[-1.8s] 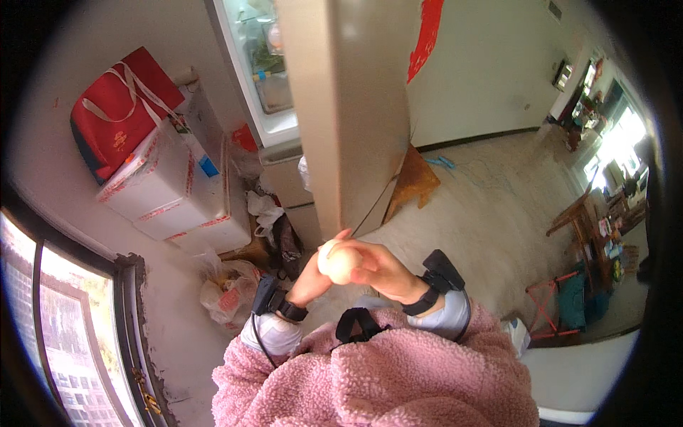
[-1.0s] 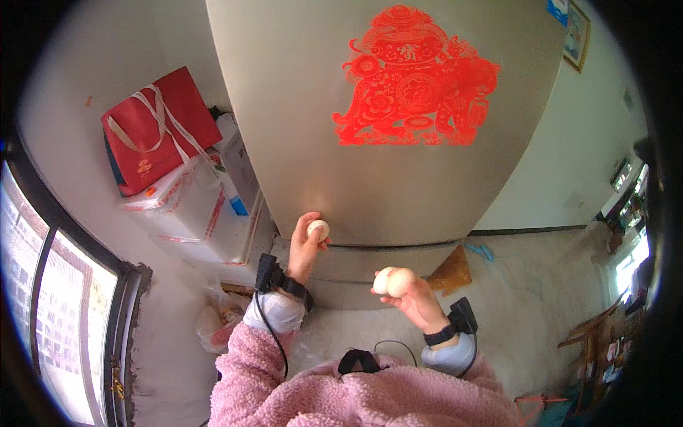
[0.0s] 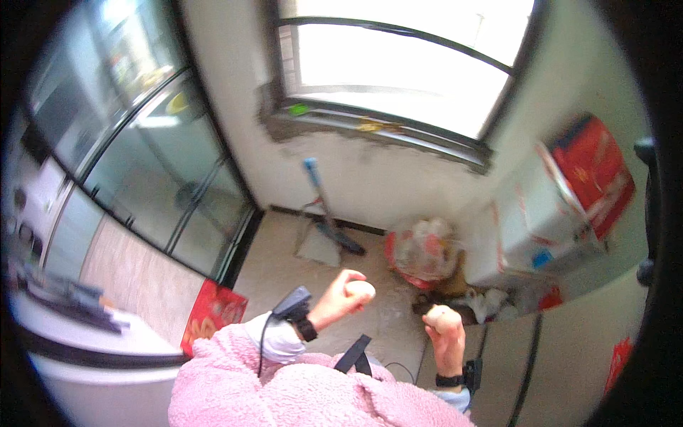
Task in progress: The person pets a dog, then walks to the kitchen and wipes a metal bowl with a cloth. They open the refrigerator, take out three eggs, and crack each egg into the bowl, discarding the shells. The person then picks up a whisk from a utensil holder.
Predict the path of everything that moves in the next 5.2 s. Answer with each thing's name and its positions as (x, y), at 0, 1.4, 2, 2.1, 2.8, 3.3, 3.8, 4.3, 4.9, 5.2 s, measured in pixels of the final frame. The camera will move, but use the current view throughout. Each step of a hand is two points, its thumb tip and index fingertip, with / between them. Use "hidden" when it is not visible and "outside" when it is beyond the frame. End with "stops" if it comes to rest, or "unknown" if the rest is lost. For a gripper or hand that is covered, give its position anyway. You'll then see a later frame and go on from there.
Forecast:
pale speckled egg: (360, 290) (79, 221) (71, 199) (70, 197) (96, 142) (103, 128) (110, 121) (117, 118) (123, 113) (126, 112)
beige egg: (435, 316) (89, 245) (91, 186) (93, 177) hidden hidden (152, 111) (148, 105) stops
light brown egg: (448, 321) (88, 249) (89, 190) (91, 180) (127, 120) (144, 112) (148, 114) (145, 106) stops
left hand: (368, 296)/(364, 282) (76, 219)/(81, 217) (69, 197)/(72, 196) (68, 196)/(71, 195) (94, 141)/(97, 140) (101, 127)/(103, 127) (109, 120)/(111, 120) (116, 116)/(118, 117) (123, 112)/(126, 112) (123, 119)/(125, 118)
right hand: (452, 327)/(443, 308) (85, 254)/(91, 245) (89, 186)/(93, 187) (91, 176)/(95, 177) (125, 118)/(131, 119) (140, 113)/(146, 112) (146, 117)/(150, 113) (147, 105)/(149, 105) (121, 114)/(124, 109) (124, 112)/(128, 111)

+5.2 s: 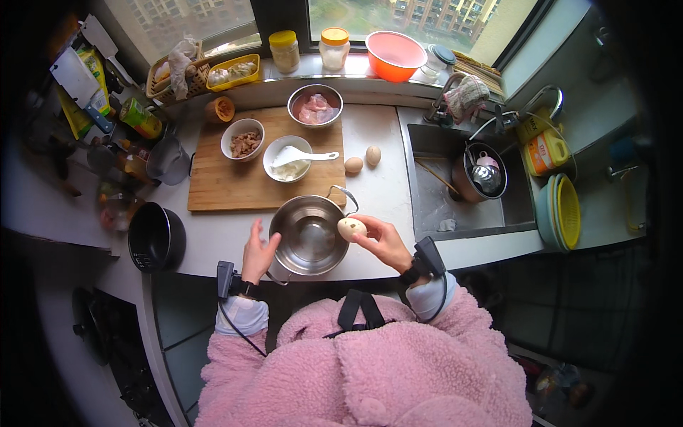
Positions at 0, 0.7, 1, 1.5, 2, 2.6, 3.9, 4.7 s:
pale speckled egg: (351, 228) (429, 199) (426, 197) (416, 210) (417, 206) (392, 211) (379, 204) (377, 206)
two-handled metal bowl: (309, 235) (357, 230) (359, 228) (367, 221) (365, 220) (376, 217) stops
left hand: (275, 233)/(267, 219) (327, 243)/(319, 226) (331, 243)/(322, 225) (341, 237)/(333, 219) (338, 238)/(329, 221) (378, 221)/(370, 195) (382, 215)/(376, 195) (377, 218)/(370, 198)
right hand: (352, 237)/(349, 218) (428, 203)/(427, 196) (427, 202)/(425, 194) (419, 220)/(419, 201) (420, 217)/(420, 198) (400, 203)/(390, 202) (388, 213)/(379, 198) (387, 215)/(375, 198)

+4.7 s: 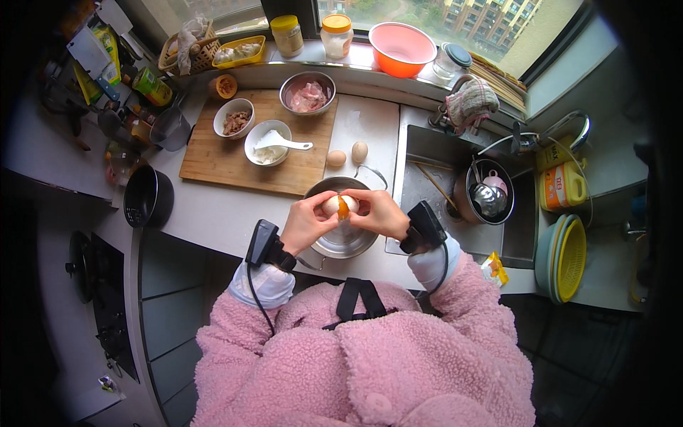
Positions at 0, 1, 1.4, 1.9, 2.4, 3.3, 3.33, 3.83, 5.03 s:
pale speckled egg: (340, 206) (342, 195) (345, 210) (343, 212) (337, 214) (375, 230) (387, 235) (476, 334) hidden
left hand: (338, 218)/(338, 196) (325, 214)/(328, 186) (331, 227)/(333, 203) (329, 228)/(329, 205) (323, 227)/(322, 204) (348, 231)/(353, 189) (345, 223)/(350, 183) (320, 153)/(325, 155) (289, 249)/(285, 241)
right hand: (347, 217)/(341, 198) (366, 210)/(353, 182) (360, 214)/(352, 190) (362, 218)/(353, 192) (350, 224)/(347, 199) (371, 252)/(383, 223) (384, 259)/(399, 231) (482, 345)/(488, 348) (352, 156)/(371, 152)

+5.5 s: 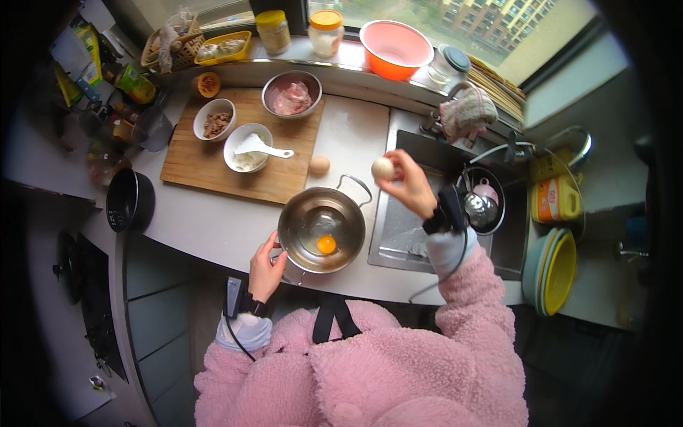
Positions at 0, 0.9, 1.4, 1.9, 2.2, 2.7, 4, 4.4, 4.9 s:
beige egg: (383, 169) (372, 226) (335, 226) (329, 222) stops
left hand: (285, 254)/(275, 230) (285, 238)/(277, 215) (331, 239)/(335, 207) (327, 230)/(324, 206) (328, 228)/(324, 204) (314, 232)/(321, 208) (315, 235)/(312, 214) (311, 232)/(307, 210) (318, 234)/(314, 211)
right hand: (376, 183)/(383, 160) (368, 239)/(371, 214) (342, 216)/(332, 217) (329, 231)/(329, 210) (330, 230)/(328, 210) (343, 232)/(333, 206) (345, 233)/(346, 208) (347, 232)/(347, 209) (332, 238)/(331, 214)

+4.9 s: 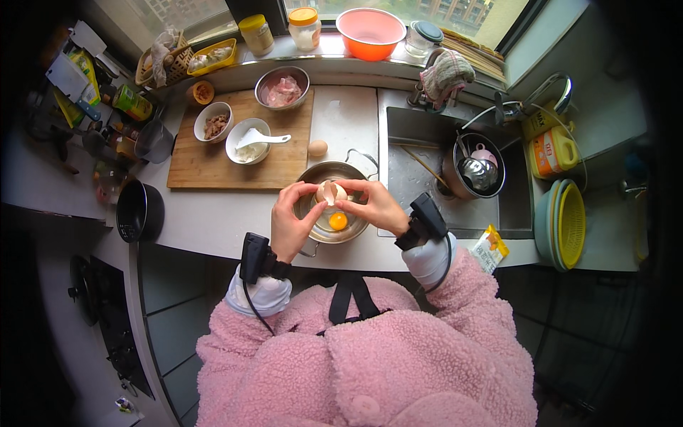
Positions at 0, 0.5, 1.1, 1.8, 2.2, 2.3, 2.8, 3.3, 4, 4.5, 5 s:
beige egg: (331, 193) (397, 202) (480, 311) hidden hidden hidden hidden hidden hidden hidden hidden
light brown egg: (318, 147) (318, 147) (318, 147) (318, 147) (319, 152) (319, 149) (375, 192) (373, 194) (332, 193) stops
left hand: (324, 206)/(316, 185) (292, 189)/(291, 176) (288, 180)/(291, 172) (252, 234)/(256, 243) (255, 247)/(260, 253) (262, 241)/(266, 247) (296, 219)/(291, 202) (293, 215)/(288, 198) (327, 203)/(326, 184) stops
right hand: (337, 206)/(333, 187) (400, 221)/(404, 196) (491, 310)/(504, 312) (335, 138)/(334, 128) (322, 157)/(321, 147) (321, 153)/(322, 144) (376, 203)/(374, 180) (373, 207)/(371, 181) (333, 195)/(330, 189) (331, 204)/(327, 190) (331, 204)/(326, 191)

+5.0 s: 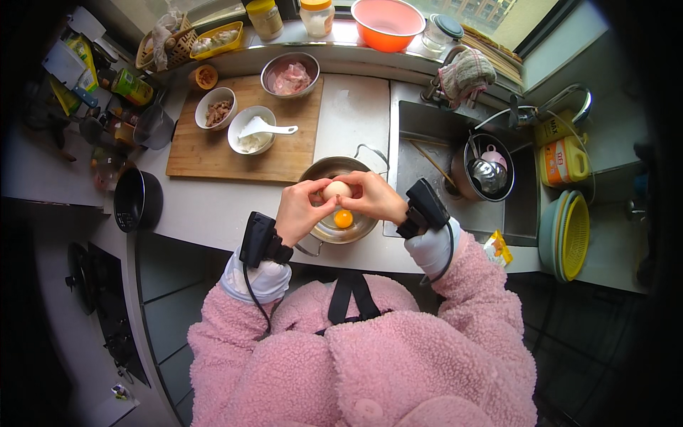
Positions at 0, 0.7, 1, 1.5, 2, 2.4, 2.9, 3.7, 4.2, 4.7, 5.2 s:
light brown egg: (337, 192) (337, 192) (338, 192) (340, 190) (340, 195) (335, 194) (334, 201) (340, 201) (421, 230) (485, 321) hidden
left hand: (336, 201)/(332, 181) (331, 200)/(329, 180) (324, 204)/(327, 184) (321, 205)/(322, 189) (325, 204)/(327, 187) (320, 204)/(319, 184) (321, 213)/(320, 194) (326, 213)/(329, 187) (315, 212)/(316, 195) (320, 202)/(323, 189) (321, 205)/(323, 198)
right hand: (338, 202)/(333, 187) (344, 201)/(334, 182) (354, 202)/(340, 180) (358, 200)/(355, 174) (357, 200)/(353, 179) (355, 208)/(350, 184) (354, 210)/(348, 187) (344, 216)/(343, 189) (419, 248)/(430, 223) (480, 318)/(496, 322) (522, 252)/(524, 249)

